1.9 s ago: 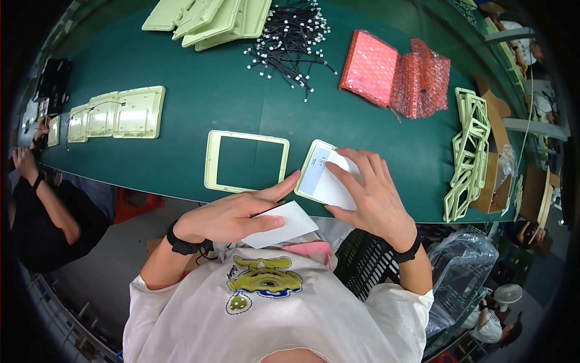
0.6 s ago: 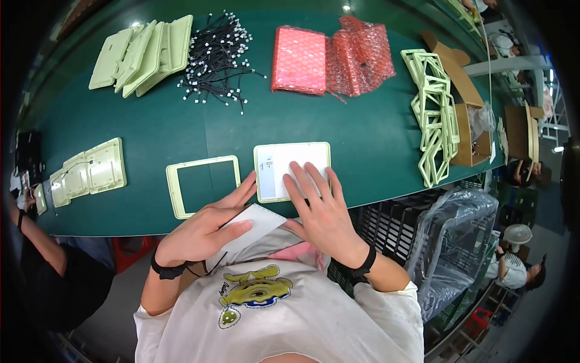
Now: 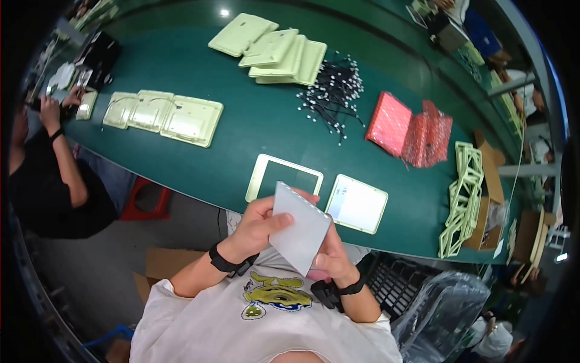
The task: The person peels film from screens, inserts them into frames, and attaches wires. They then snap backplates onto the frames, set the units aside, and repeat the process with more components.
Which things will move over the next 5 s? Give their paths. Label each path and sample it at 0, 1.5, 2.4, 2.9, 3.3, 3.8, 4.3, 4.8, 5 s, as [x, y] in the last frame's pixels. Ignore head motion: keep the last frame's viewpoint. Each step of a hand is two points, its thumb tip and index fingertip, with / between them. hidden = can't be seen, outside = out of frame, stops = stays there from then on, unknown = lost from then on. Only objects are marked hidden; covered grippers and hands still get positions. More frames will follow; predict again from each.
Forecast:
white screen panel: [299, 227] [279, 185] stops
pale green backplate: [242, 34] [242, 34] [242, 34] [247, 31] [234, 38] [278, 31] [299, 156] [314, 186] [356, 158]
left hand: [288, 213]/[308, 205] [253, 184]/[259, 160] [253, 180]/[262, 169] [234, 39]/[225, 34] [209, 41]/[211, 44] [236, 42]/[244, 37] [247, 146]/[254, 128] [252, 157]/[257, 144] [276, 130]/[278, 122]
right hand: [314, 261]/[302, 216] [281, 212]/[273, 184] [291, 225]/[292, 190] [304, 76]/[311, 78] [315, 107]/[319, 107] [320, 117]/[327, 84] [300, 207]/[314, 137] [323, 217]/[325, 174] [357, 192]/[367, 152]

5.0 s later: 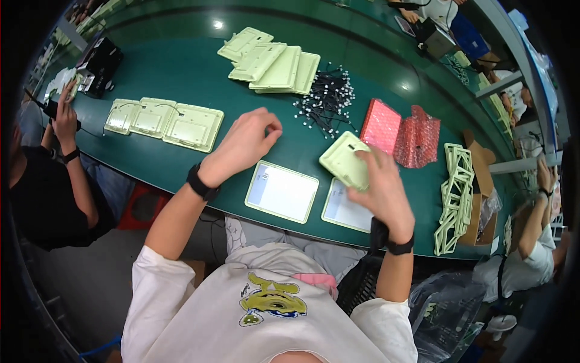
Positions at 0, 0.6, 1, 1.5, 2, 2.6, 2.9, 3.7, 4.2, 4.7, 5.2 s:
pale green backplate: [350, 161] [356, 95] [358, 106] stops
black wire with white connectors: hidden hidden hidden [288, 118] [268, 127] [285, 126] [283, 149] [251, 156] stops
black wire with white connectors: hidden hidden hidden [341, 97] [342, 105] [379, 150] [375, 175] [365, 196] [356, 201] [357, 201] [351, 204]
left hand: [274, 137]/[276, 129] [291, 122]/[292, 112] [284, 122]/[285, 115] [275, 123]/[274, 119] [267, 135]/[265, 136] [290, 145]/[292, 146] [294, 160]/[296, 159] [269, 176]/[270, 172] [262, 174]/[262, 169] stops
right hand: [352, 193]/[359, 155] [350, 119]/[369, 93] [320, 126]/[322, 116] [338, 110]/[335, 111] [343, 112]/[338, 107] [364, 160]/[357, 157] [360, 177]/[357, 178] [351, 197]/[350, 193] stops

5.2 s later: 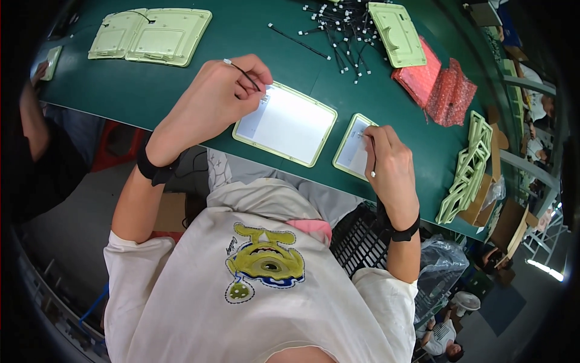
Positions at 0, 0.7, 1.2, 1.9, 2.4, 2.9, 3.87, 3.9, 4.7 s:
pale green plastic frame: [285, 123] [285, 123] [285, 123] [285, 123] [285, 123] [285, 123] [285, 123] [285, 123] [274, 130]
pale green backplate: [397, 34] [397, 34] [397, 34] [397, 34] [397, 34] [396, 32] [289, 116] [287, 118] [273, 129]
black wire with white connectors: [247, 75] [254, 90] [257, 88] [255, 96] [271, 89] [270, 101] hidden hidden [265, 98]
black wire with white connectors: [373, 152] [366, 155] [369, 154] [370, 153] [363, 159] [368, 151] stops
left hand: [259, 94]/[262, 86] [255, 99]/[266, 88] [254, 101]/[264, 91] [252, 102]/[262, 91] [255, 99]/[266, 92] [260, 104]/[266, 95] [269, 96]/[279, 79] [268, 97]/[280, 79] [239, 146]/[264, 100]
right hand: [370, 141]/[369, 134] [370, 147]/[365, 133] [367, 146]/[365, 130] [368, 147]/[365, 131] [368, 145]/[364, 130] [388, 59]/[412, 42] [317, 167]/[330, 118] [316, 168]/[329, 119] [300, 165]/[301, 127]

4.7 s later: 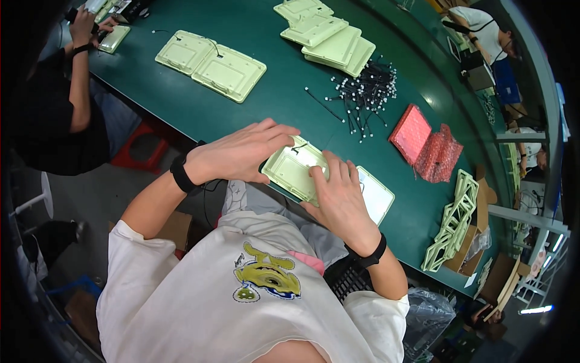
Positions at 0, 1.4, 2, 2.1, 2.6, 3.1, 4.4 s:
pale green plastic frame: [372, 195] [372, 195] [372, 195] [372, 195] [372, 195] [361, 202] hidden
white screen panel: [373, 195] [373, 195] [373, 195] [373, 195] [373, 195] [364, 204] hidden
pale green plastic frame: [295, 170] [299, 171] [270, 105] [265, 96] [229, 78] stops
pale green backplate: [296, 168] [297, 169] [270, 103] [265, 95] [229, 77] stops
pale green backplate: [314, 30] [314, 30] [314, 30] [314, 30] [314, 30] [319, 30] [374, 198]
left hand: [265, 177]/[292, 144] [266, 176]/[294, 146] [245, 134]/[246, 106] [232, 127]/[231, 106] [280, 156]/[289, 142] [351, 189]/[358, 181] [348, 180]/[354, 176]
right hand: [309, 203]/[316, 171] [312, 205]/[316, 173] [279, 140]/[289, 107] [269, 130]/[278, 96] [366, 133]/[383, 105] [302, 46]/[308, 22] [388, 205]/[393, 211]

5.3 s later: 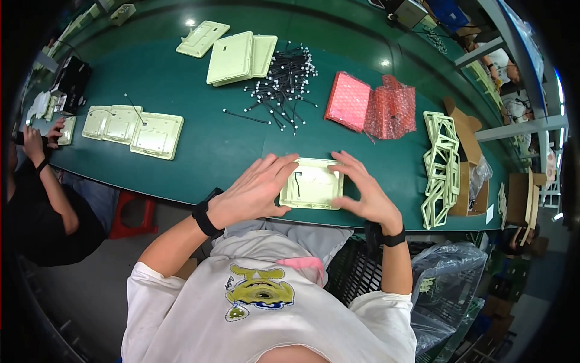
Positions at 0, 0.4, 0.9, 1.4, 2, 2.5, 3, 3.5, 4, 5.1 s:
pale green plastic frame: [312, 184] [316, 182] [311, 181] [215, 146] [199, 136] stops
pale green backplate: [312, 183] [316, 181] [311, 181] [216, 146] [199, 135] stops
pale green plastic frame: hidden hidden hidden hidden hidden hidden [437, 167] [387, 156] [300, 195] [274, 179]
pale green plastic frame: hidden hidden hidden hidden hidden hidden [443, 160] [399, 122] [358, 142] [347, 189]
left hand: [284, 207]/[297, 167] [287, 205]/[297, 165] [283, 207]/[296, 165] [204, 199]/[185, 157] [221, 160]/[218, 153] [251, 185]/[253, 180] [261, 194]/[264, 189] [307, 171]/[319, 148] [276, 185]/[279, 170] [308, 127]/[307, 117]
right hand: [338, 199]/[333, 174] [336, 208]/[331, 171] [335, 208]/[329, 173] [243, 177]/[239, 138] [223, 163]/[221, 141] [451, 176]/[459, 178] [452, 175]/[455, 177] [422, 160]/[411, 152] [355, 172]/[347, 170] [332, 105]/[368, 91]

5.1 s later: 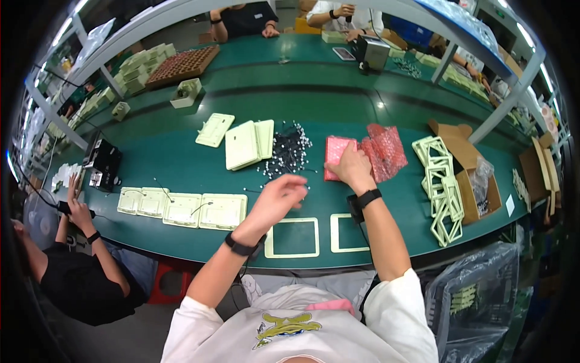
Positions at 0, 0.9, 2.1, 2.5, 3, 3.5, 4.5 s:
pink bubble wrap pouch: [341, 157] [349, 156] [375, 153] stops
pair of white screen panels: hidden hidden [397, 150] [420, 155] [366, 174] [314, 219] [313, 219]
left hand: [308, 190]/[307, 182] [340, 149]/[339, 148] [334, 148]/[332, 139] [338, 148]/[325, 131] [372, 174]/[354, 154] [314, 227]/[310, 189] [311, 226]/[309, 190]
right hand: [328, 166]/[355, 144] [357, 166]/[357, 148] [402, 152]/[400, 150] [428, 156]/[425, 155] [373, 192]/[376, 183] [315, 248]/[317, 214] [316, 252]/[320, 216]

